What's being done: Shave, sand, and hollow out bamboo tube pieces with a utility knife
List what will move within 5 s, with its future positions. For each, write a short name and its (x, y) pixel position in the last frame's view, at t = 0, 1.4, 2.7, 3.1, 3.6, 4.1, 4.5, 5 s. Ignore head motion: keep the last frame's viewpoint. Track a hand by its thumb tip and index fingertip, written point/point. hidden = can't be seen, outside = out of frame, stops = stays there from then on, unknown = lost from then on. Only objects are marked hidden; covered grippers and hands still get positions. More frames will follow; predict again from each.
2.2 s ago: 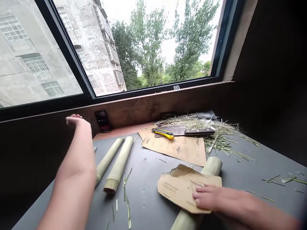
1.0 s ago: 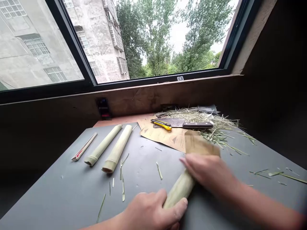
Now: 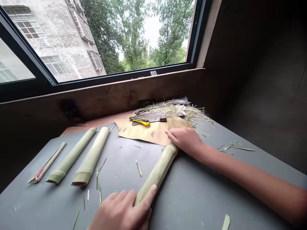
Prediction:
pale green bamboo tube: (157, 174) (157, 176) (145, 175) (149, 181) (156, 173) (154, 178) (157, 180) (193, 189)
torn piece of sandpaper: (179, 128) hidden (149, 152) (153, 157) (163, 133) (161, 142) (176, 125) (200, 111)
left hand: (145, 211)/(155, 187) (145, 221)/(151, 192) (134, 208)/(132, 185) (140, 218)/(134, 191) (126, 208)/(136, 198) (127, 208)/(136, 199) (139, 201)/(136, 191) (157, 170)/(161, 162)

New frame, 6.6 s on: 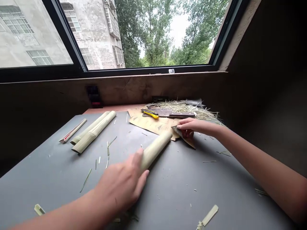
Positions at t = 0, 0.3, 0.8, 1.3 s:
pale green bamboo tube: (153, 151) (156, 154) (154, 158) (150, 160)
torn piece of sandpaper: (185, 135) (176, 127) (166, 130) (157, 138)
left hand: (142, 168)/(140, 151) (145, 175)/(149, 158) (144, 177)/(149, 159) (143, 178)/(150, 159)
right hand: (175, 129)/(183, 132) (169, 133)/(177, 137) (161, 147)/(170, 149) (152, 158)/(166, 162)

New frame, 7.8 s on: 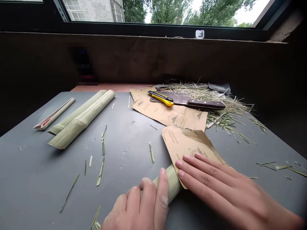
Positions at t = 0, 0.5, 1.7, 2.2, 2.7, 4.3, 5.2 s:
pale green bamboo tube: (173, 179) (172, 182) (295, 96) outside outside hidden outside
torn piece of sandpaper: (192, 152) (187, 159) (268, 119) (286, 118) (285, 115) hidden (297, 116)
loose bamboo shavings: (94, 171) (94, 171) (94, 171) (283, 196) (249, 172) (249, 172) hidden
left hand: (152, 192)/(163, 173) (156, 197)/(162, 172) unknown
right hand: (209, 185)/(181, 169) (206, 193)/(178, 174) (282, 123)/(299, 103) (304, 115)/outside outside unknown

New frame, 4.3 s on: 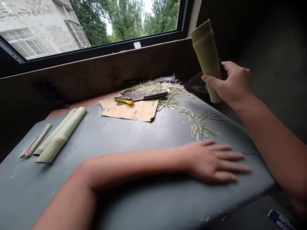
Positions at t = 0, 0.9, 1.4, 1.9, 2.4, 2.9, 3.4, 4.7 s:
pale green bamboo tube: hidden (213, 68) (206, 72) (203, 74) (174, 77) (143, 139) (135, 142) (132, 141)
torn piece of sandpaper: hidden (199, 87) (196, 91) (195, 92) (173, 95) (156, 120) (153, 118) (149, 117)
left hand: (229, 176)/(242, 167) outside (222, 189)/(227, 179) outside (131, 147)/(141, 130) (132, 151)/(125, 146) (132, 145)/(118, 155) (126, 150)/(118, 152)

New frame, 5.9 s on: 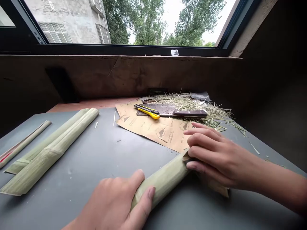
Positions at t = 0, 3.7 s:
torn piece of sandpaper: (209, 174) (236, 180)
right hand: (188, 168)/(191, 168) (191, 139)/(202, 148)

